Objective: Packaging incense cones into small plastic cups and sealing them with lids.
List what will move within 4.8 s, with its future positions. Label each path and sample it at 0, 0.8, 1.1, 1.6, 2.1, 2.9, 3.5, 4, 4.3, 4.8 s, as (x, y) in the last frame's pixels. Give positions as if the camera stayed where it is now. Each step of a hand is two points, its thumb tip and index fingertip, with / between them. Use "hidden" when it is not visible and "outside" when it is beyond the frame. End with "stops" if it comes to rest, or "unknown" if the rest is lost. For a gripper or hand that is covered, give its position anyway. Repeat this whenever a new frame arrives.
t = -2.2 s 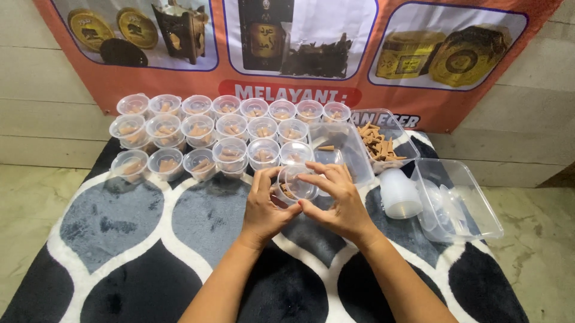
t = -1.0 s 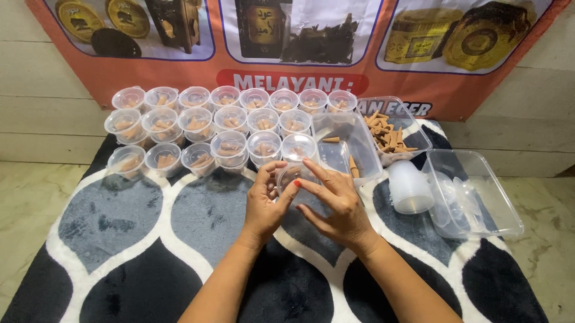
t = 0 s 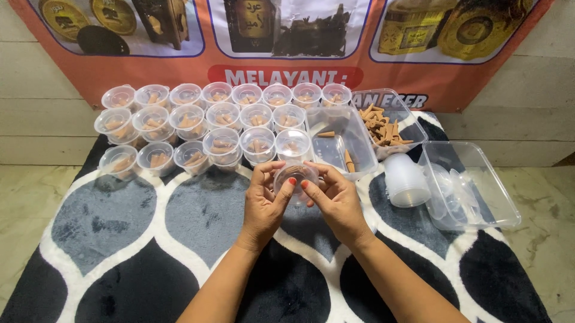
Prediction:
small clear plastic cup: (295, 184) (296, 184) (299, 179) (299, 184) (298, 185) (298, 183) (301, 187) (301, 184) (300, 192) (306, 180)
round clear plastic lid: (296, 182) (297, 182) (300, 176) (300, 182) (298, 183) (298, 181) (301, 185) (301, 181) (300, 189) (306, 177)
left hand: (292, 181)/(283, 164) (295, 181)/(286, 167) (297, 186)/(278, 172) (298, 196)/(282, 167) (292, 192)/(281, 172) (299, 190)/(284, 170) (291, 185)/(291, 170) (301, 195)/(287, 169) (291, 183)/(298, 171) (299, 192)/(285, 163)
right hand: (303, 183)/(304, 162) (304, 182)/(306, 165) (308, 180)/(312, 165) (305, 182)/(308, 172) (303, 182)/(312, 176) (312, 178)/(318, 176) (306, 183)/(314, 173) (307, 179)/(316, 175) (309, 181)/(311, 174) (314, 177)/(320, 168)

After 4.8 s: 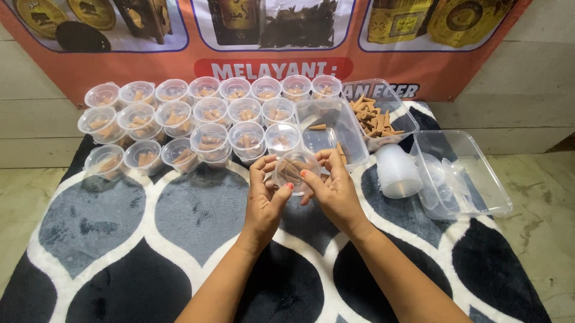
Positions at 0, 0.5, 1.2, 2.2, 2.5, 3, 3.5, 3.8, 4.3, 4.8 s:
left hand: (290, 186)/(275, 158) (294, 184)/(278, 159) (286, 178)/(281, 156) (294, 183)/(280, 156) (283, 176)/(282, 160) (295, 190)/(281, 168) (291, 185)/(275, 167) (293, 185)/(279, 159) (292, 186)/(276, 162) (294, 190)/(279, 165)
right hand: (303, 170)/(310, 162) (308, 164)/(313, 159) (300, 169)/(303, 157) (299, 170)/(302, 158) (308, 166)/(307, 167) (303, 167)/(308, 165) (306, 169)/(309, 160) (295, 174)/(305, 163) (295, 173)/(300, 167) (304, 169)/(306, 165)

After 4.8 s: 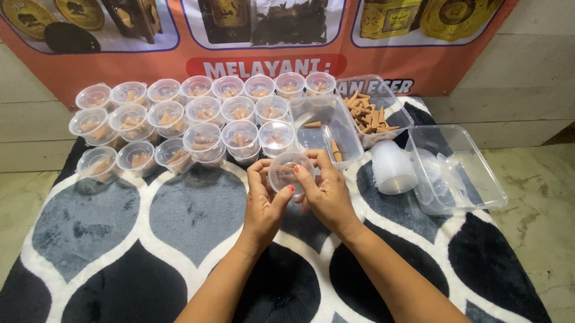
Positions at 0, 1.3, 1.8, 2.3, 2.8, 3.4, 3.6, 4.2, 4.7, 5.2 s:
small clear plastic cup: (291, 176) (291, 182) (291, 180) (294, 176) (279, 184) (278, 180) stops
round clear plastic lid: (291, 173) (291, 178) (291, 178) (294, 174) (280, 179) stops
left hand: (290, 188)/(273, 163) (281, 180)/(282, 165) (284, 184)/(274, 164) (304, 196)/(278, 160) (296, 201)/(267, 162) (288, 197)/(263, 172) (286, 198)/(263, 168) (277, 191)/(263, 170) (276, 187)/(263, 167) (276, 182)/(262, 166)
right hand: (298, 167)/(300, 163) (289, 179)/(303, 162) (298, 165)/(302, 170) (296, 167)/(302, 166) (310, 154)/(301, 167) (341, 139)/(345, 147) (395, 160)/(391, 156) (400, 175)/(403, 175) (405, 171)/(406, 176) (410, 173)/(411, 180)

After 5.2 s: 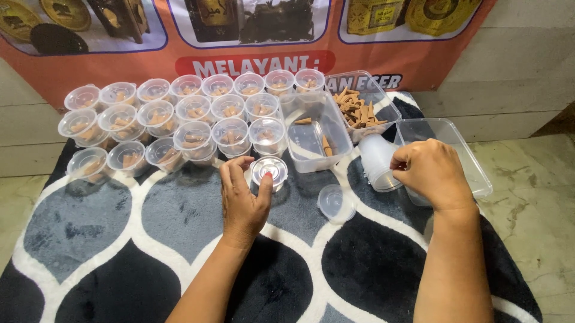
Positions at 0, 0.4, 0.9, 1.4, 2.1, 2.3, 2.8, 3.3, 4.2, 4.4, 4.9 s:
small clear plastic cup: (386, 179) (386, 179) (384, 181) (388, 186) (320, 210) (317, 205) (315, 209) (309, 195) (287, 177) stops
brown incense cone: (303, 121) (303, 121) (303, 121) (303, 121) (303, 121) (303, 121) (303, 121) (309, 126) (289, 185) stops
left hand: (267, 178)/(253, 162) (265, 176)/(251, 162) (263, 174)/(249, 161) (265, 176)/(249, 161) (332, 226)/(320, 182) (325, 224)/(313, 180) (322, 229)/(316, 190) (318, 212)/(305, 174) (305, 191)/(275, 156) stops
right hand: (399, 165)/(400, 172) (403, 172)/(399, 172) (398, 175)/(408, 182) (398, 176)/(396, 176) (318, 188)/(319, 191) (325, 172)/(316, 176) (325, 124)/(315, 130) (317, 124)/(312, 129) (306, 146)/(297, 148) (335, 132)/(320, 128) (336, 141)/(331, 144)

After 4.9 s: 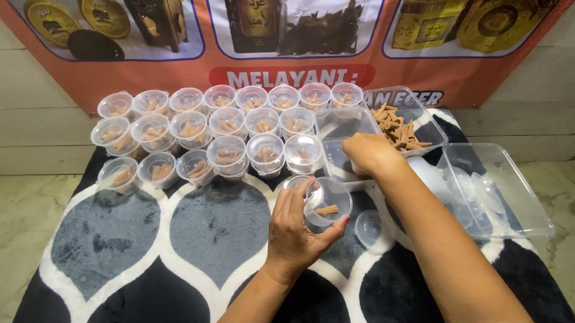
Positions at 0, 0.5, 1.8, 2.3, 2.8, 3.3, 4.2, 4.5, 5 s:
small clear plastic cup: (326, 203) (325, 203) (321, 199) (319, 197) (318, 197) stops
brown incense cone: (327, 210) (326, 210) (324, 207) (322, 206) (321, 206) (321, 206) (315, 203) stops
brown incense cone: hidden hidden hidden hidden hidden (334, 163) (313, 196) stops
left hand: (345, 216)/(313, 179) (344, 215)/(313, 179) (339, 212)/(310, 177) (337, 211)/(306, 176) (336, 211)/(306, 176) (337, 211)/(305, 176) (337, 210)/(301, 174) stops
right hand: (370, 159)/(363, 162) (365, 170)/(348, 164) (338, 187)/(332, 178) (328, 178)/(339, 177) (332, 175)/(330, 177) (346, 169)/(346, 169) (342, 174)/(335, 177) (362, 179)/(367, 178) (352, 184)/(358, 183)

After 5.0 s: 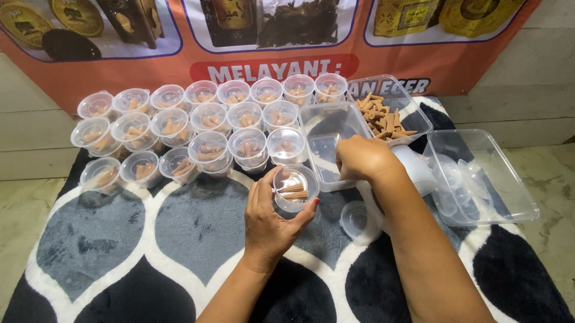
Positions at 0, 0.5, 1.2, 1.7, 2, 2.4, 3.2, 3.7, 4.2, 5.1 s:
brown incense cone: hidden hidden hidden hidden hidden (327, 166) (295, 193) stops
right hand: (338, 176)/(344, 174) (317, 163)/(317, 164) (295, 192)/(299, 191) (335, 179)/(331, 177) (334, 187)/(331, 182) (331, 171)/(336, 171) (311, 174)/(310, 177) (346, 155)/(344, 162) (339, 164)/(329, 166) (364, 225)/(364, 223)

